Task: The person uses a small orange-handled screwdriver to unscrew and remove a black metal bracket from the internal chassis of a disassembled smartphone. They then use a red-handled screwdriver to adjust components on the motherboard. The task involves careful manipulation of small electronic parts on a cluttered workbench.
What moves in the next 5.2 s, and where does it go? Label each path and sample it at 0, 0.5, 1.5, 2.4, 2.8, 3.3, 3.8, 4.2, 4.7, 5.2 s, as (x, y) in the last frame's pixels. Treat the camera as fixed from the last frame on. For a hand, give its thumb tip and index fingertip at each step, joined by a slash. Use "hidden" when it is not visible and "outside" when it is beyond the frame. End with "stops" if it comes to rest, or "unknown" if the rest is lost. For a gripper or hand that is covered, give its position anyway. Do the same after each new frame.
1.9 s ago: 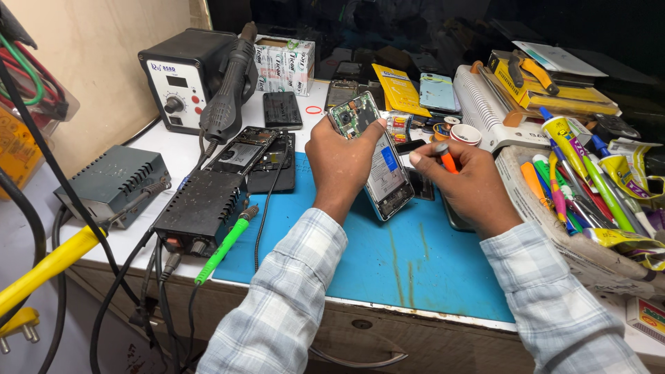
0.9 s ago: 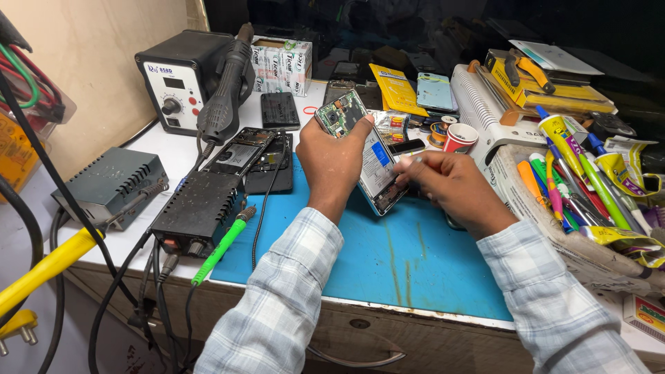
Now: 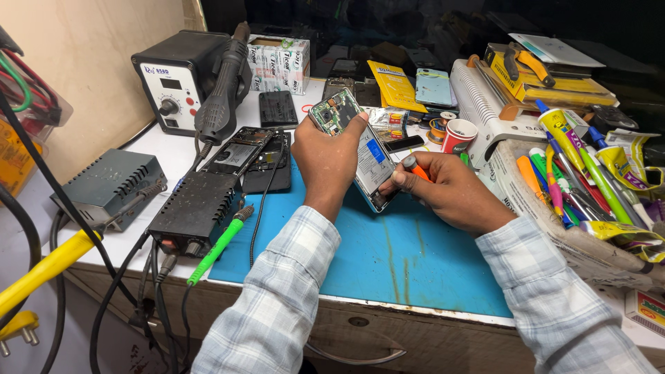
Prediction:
opened smartphone with exposed battery: (364, 153) (365, 154) (364, 145) (377, 143) (393, 144) (423, 141) (418, 141) (392, 139) (378, 145) (377, 147)
orange-handled screwdriver: (420, 175) (423, 171) (442, 164) (436, 169) stops
left hand: (363, 115)/(349, 121) (365, 116)/(352, 122) (363, 107)/(350, 108) (382, 105)/(366, 97) (404, 113)/(385, 116) (437, 141)/(413, 137) (435, 137)/(408, 136) (406, 114)/(386, 120) (374, 108)/(358, 108) (373, 109)/(356, 114)
right hand: (396, 176)/(386, 187) (396, 167)/(386, 178) (412, 166)/(414, 182) (406, 172)/(409, 179) (407, 169)/(405, 184) (410, 172)/(420, 185) (414, 167)/(420, 179) (411, 169)/(412, 174) (406, 170)/(413, 175) (407, 173)/(412, 181)

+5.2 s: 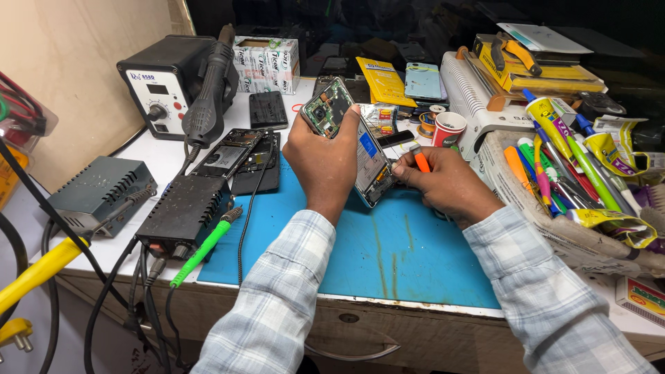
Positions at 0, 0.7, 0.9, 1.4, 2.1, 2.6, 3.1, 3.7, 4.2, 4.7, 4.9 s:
opened smartphone with exposed battery: (361, 145) (367, 146) (370, 146) (365, 147) (370, 125) (368, 127) stops
orange-handled screwdriver: (423, 164) (423, 164) (420, 166) (424, 164) (444, 149) (444, 147) (473, 111) (424, 130) stops
left hand: (355, 108)/(339, 114) (363, 111)/(350, 111) (369, 113)/(354, 111) (372, 116)/(354, 114) (385, 149)/(372, 124) (378, 148)/(372, 124) (375, 155)/(368, 127) (377, 151)/(374, 129) stops
right hand: (394, 170)/(400, 178) (397, 170)/(405, 172) (396, 173)/(406, 174) (393, 173)/(402, 177) (407, 149)/(410, 156) (411, 143)/(413, 150) (466, 102)/(458, 94) (413, 127)/(451, 115) (409, 130)/(444, 113) (411, 130)/(446, 113) (410, 129)/(446, 118)

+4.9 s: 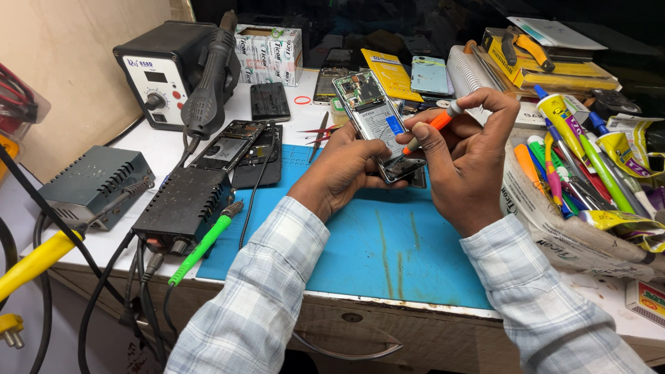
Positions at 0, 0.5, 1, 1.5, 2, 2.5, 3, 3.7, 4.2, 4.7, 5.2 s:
opened smartphone with exposed battery: (377, 125) (376, 125) (374, 126) (373, 125) (371, 126) (370, 125) (370, 122) (370, 114) (370, 113) (363, 114) (371, 115)
orange-handled screwdriver: (434, 127) (427, 128) (435, 124) (429, 130) (424, 128) (422, 130) (424, 125) (442, 147) (450, 143) (450, 142) (433, 155)
left hand: (385, 148)/(382, 122) (386, 147)/(384, 126) (383, 147)/(377, 126) (383, 145)/(380, 125) (383, 144)/(386, 125) (380, 147)/(382, 126) (380, 144)/(383, 124) (378, 139)/(376, 114) (383, 142)/(376, 115) (373, 138)/(367, 112) (381, 143)/(375, 117)
right hand: (421, 123)/(459, 112) (415, 130)/(455, 104) (425, 124)/(461, 105) (428, 128)/(455, 104) (409, 133)/(447, 101) (426, 125)/(446, 102) (418, 128)/(444, 99) (412, 143)/(418, 144) (415, 142)/(421, 142) (413, 141)/(417, 139) (396, 165)/(404, 154)

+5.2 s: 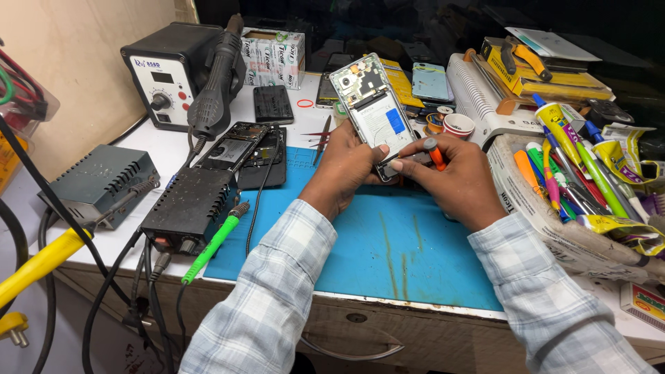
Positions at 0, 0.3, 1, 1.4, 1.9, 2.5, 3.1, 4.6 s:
orange-handled screwdriver: (436, 158) (428, 161) (449, 154) (447, 153) (449, 152) (457, 148) stops
left hand: (385, 146)/(380, 120) (381, 147)/(375, 123) (390, 145)/(380, 123) (394, 148)/(383, 126) (397, 149)/(384, 121) (393, 142)/(384, 125) (390, 142)/(388, 127) (400, 145)/(389, 127)
right hand: (401, 167)/(408, 156) (396, 166)/(401, 158) (408, 154)/(416, 143) (410, 152)/(418, 145) (412, 155)/(418, 148) (413, 150)/(417, 140) (414, 149)/(419, 141) (425, 145)/(426, 144)

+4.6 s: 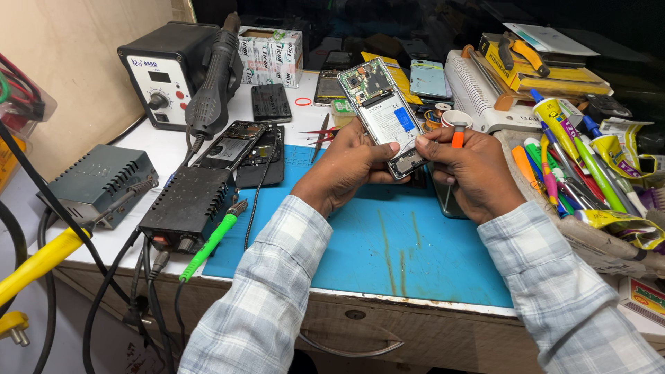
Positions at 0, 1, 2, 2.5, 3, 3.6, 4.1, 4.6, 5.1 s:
opened smartphone with exposed battery: (386, 119) (369, 109) (397, 183) (370, 194) (363, 201) (384, 207) stops
orange-handled screwdriver: (457, 142) (448, 150) (462, 174) (464, 220) stops
left hand: (399, 143)/(388, 125) (385, 133)/(380, 117) (414, 218)/(390, 139) (402, 217)/(380, 153) (398, 226)/(373, 164) (429, 213)/(393, 170) (428, 213)/(393, 166) stops
right hand: (424, 143)/(425, 141) (414, 141)/(417, 166) (420, 158)/(424, 183) (453, 179)/(458, 152) (589, 160)/(590, 148) (601, 139)/(604, 141) (593, 186)/(619, 156) (593, 176)/(620, 109) (592, 193)/(600, 141)

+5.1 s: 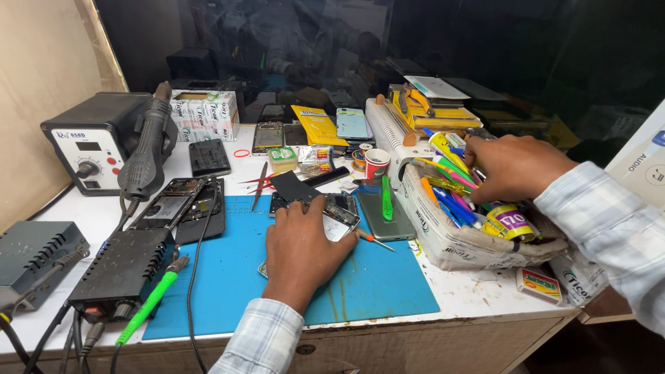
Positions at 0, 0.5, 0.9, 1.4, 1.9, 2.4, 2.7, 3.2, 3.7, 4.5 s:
orange-handled screwdriver: (369, 238) (369, 238) (369, 238) (369, 238) (348, 236) (393, 239) (399, 234) (400, 231) (370, 232) (354, 243)
left hand: (356, 236)/(320, 200) (353, 239)/(321, 204) (353, 238)/(319, 202) (350, 239)/(317, 201) (343, 234)/(308, 194) (347, 258)/(319, 205) (348, 253)/(323, 202) (353, 250)/(324, 201) (348, 249)/(321, 198) (345, 247)/(317, 203)
right hand: (473, 205)/(474, 164) (456, 225)/(463, 205) (454, 197)/(467, 185) (436, 184)/(444, 168) (357, 240)/(368, 236) (375, 239)/(377, 232) (384, 236)/(382, 231) (385, 240)/(385, 237) (360, 244)/(372, 237) (356, 250)/(365, 244)

